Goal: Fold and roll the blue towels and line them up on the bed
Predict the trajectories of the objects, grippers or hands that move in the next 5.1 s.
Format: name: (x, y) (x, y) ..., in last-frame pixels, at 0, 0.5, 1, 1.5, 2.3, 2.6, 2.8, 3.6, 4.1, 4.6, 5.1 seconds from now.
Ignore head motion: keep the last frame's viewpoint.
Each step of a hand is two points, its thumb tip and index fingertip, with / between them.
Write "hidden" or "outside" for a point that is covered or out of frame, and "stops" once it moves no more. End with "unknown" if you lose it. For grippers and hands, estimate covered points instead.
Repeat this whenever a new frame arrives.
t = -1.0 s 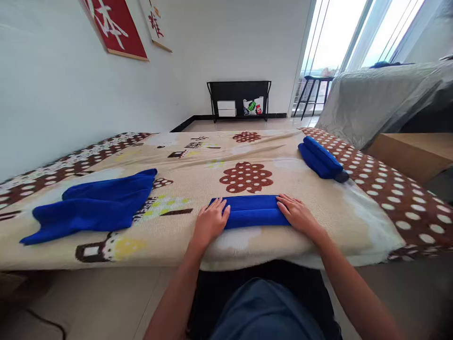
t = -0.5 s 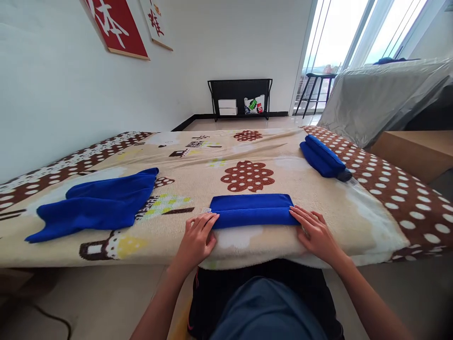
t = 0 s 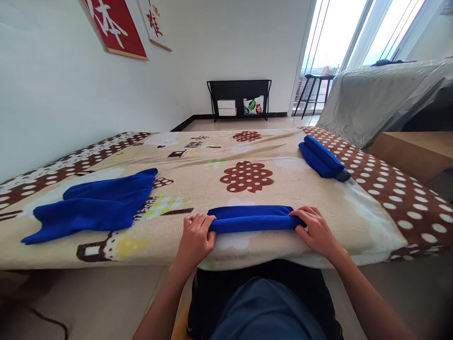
blue towel: (253, 219) (251, 217) (252, 214) (252, 207) (252, 209) (252, 208) (252, 208) (269, 168) (266, 170) (283, 170) (318, 156)
left hand: (208, 228)/(217, 220) (248, 229)/(253, 210) (217, 225)/(223, 209) (255, 214)/(258, 204) (232, 218)/(230, 202) (226, 216)/(225, 202) (227, 216)/(225, 203) (262, 219)/(256, 210) (268, 224)/(262, 217) (270, 226)/(266, 212) (268, 226)/(267, 212)
right hand: (298, 222)/(289, 215) (261, 227)/(251, 209) (289, 223)/(280, 207) (261, 214)/(254, 201) (273, 215)/(270, 199) (280, 213)/(276, 200) (284, 212)/(280, 200) (260, 135)/(271, 130) (257, 132)/(268, 132) (279, 129)/(295, 129) (311, 121)/(337, 111)

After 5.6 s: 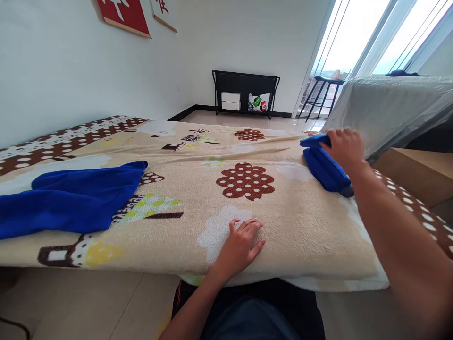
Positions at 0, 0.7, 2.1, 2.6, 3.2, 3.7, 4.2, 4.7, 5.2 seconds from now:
blue towel: (320, 141) (310, 173) (321, 180) stops
blue towel: (86, 192) (86, 192) (87, 192) (173, 198) (238, 224) (240, 227) (244, 217) (255, 232) (253, 234)
left hand: (264, 242)/(266, 228) (209, 217)/(213, 208) (121, 193)/(115, 192) (192, 168)/(191, 163) (252, 228)/(265, 208) (243, 213)/(249, 197) (221, 208)/(236, 187) (238, 236)/(254, 242) (246, 248)/(249, 240)
right hand: (319, 146)/(328, 139) (321, 191)/(318, 183) (329, 192)/(326, 182) (279, 196)/(273, 197) (254, 218)/(258, 223) (259, 235)/(267, 237) (288, 199)/(289, 202) (298, 202)/(292, 201) (302, 198)/(303, 201)

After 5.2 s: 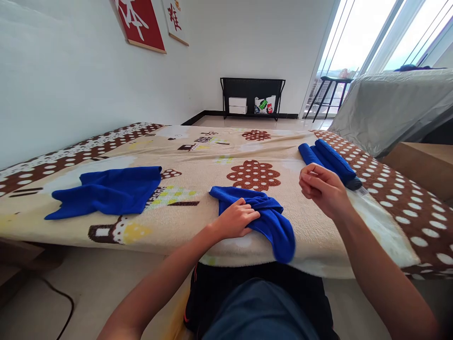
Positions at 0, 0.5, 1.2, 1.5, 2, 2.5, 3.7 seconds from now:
blue towel: (260, 213) (257, 218) (265, 227) (272, 227) (261, 197) (265, 189) (261, 222)
left hand: (255, 228)/(257, 221) (261, 216)/(263, 222) (268, 220)/(254, 223) (246, 221)/(237, 224) (209, 179)/(211, 175) (182, 173)/(181, 164) (137, 202)/(134, 201)
right hand: (301, 176)/(302, 180) (268, 248)/(264, 215) (289, 240)/(297, 235) (314, 223)/(302, 217) (315, 191)/(311, 187) (361, 176)/(353, 168) unknown

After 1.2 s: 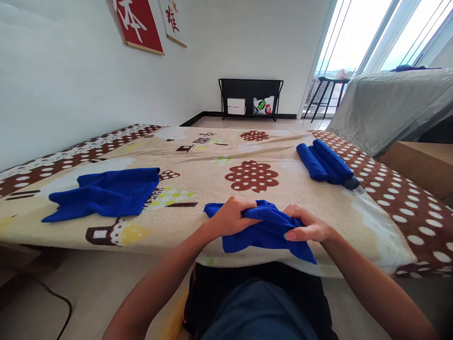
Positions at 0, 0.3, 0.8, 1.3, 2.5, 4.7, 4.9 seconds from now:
blue towel: (262, 228) (269, 227) (258, 197) (262, 189) (259, 223) (262, 223) (262, 218)
left hand: (265, 221)/(252, 223) (243, 221)/(235, 225) (207, 180)/(209, 176) (180, 174)/(178, 165) (134, 204)/(132, 203) (140, 196)/(141, 187) (138, 191)/(136, 182)
right hand: (286, 240)/(294, 234) (310, 222)/(299, 216) (312, 191)/(308, 187) (357, 176)/(349, 167) unknown

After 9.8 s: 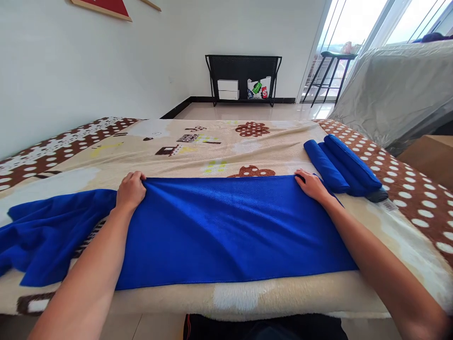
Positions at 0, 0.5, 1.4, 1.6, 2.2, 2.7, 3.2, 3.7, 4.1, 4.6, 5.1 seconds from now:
blue towel: (230, 229) (235, 223) (234, 218) (232, 220) (234, 231) (233, 232) (234, 237) (234, 220) stops
left hand: (142, 181)/(147, 179) (200, 182)/(203, 172) (145, 202)/(138, 193) (137, 221)/(130, 210) (81, 284)/(73, 272) (60, 296)/(57, 285) (116, 266)/(120, 242) (246, 204)/(245, 193) stops
right hand: (296, 178)/(292, 174) (268, 181)/(263, 174) (306, 186)/(311, 178) (311, 203)/(312, 190) (371, 256)/(371, 240) (381, 260)/(374, 245) (354, 243)/(350, 222) (243, 213)/(246, 199) (254, 202)/(258, 190) (310, 196)/(310, 187) (251, 199)/(252, 187)

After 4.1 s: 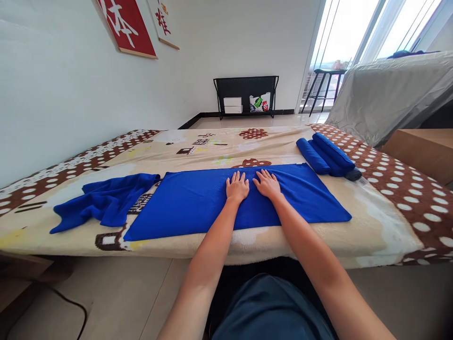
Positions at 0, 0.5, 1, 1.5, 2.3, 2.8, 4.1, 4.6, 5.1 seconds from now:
left hand: (247, 180)/(245, 173) (247, 180)/(245, 173) (247, 180)/(245, 174) (247, 180)/(244, 174) (216, 173)/(214, 168) (178, 176)/(169, 174) (143, 245)/(132, 228) (227, 202)/(232, 188) (247, 177)/(244, 173)
right hand: (253, 179)/(256, 173) (297, 175)/(298, 170) (251, 177)/(251, 169) (296, 172)/(297, 167) (286, 169)/(288, 164) (293, 168)/(299, 163) (344, 231)/(340, 212) (269, 220)/(262, 206) (241, 246)/(231, 236)

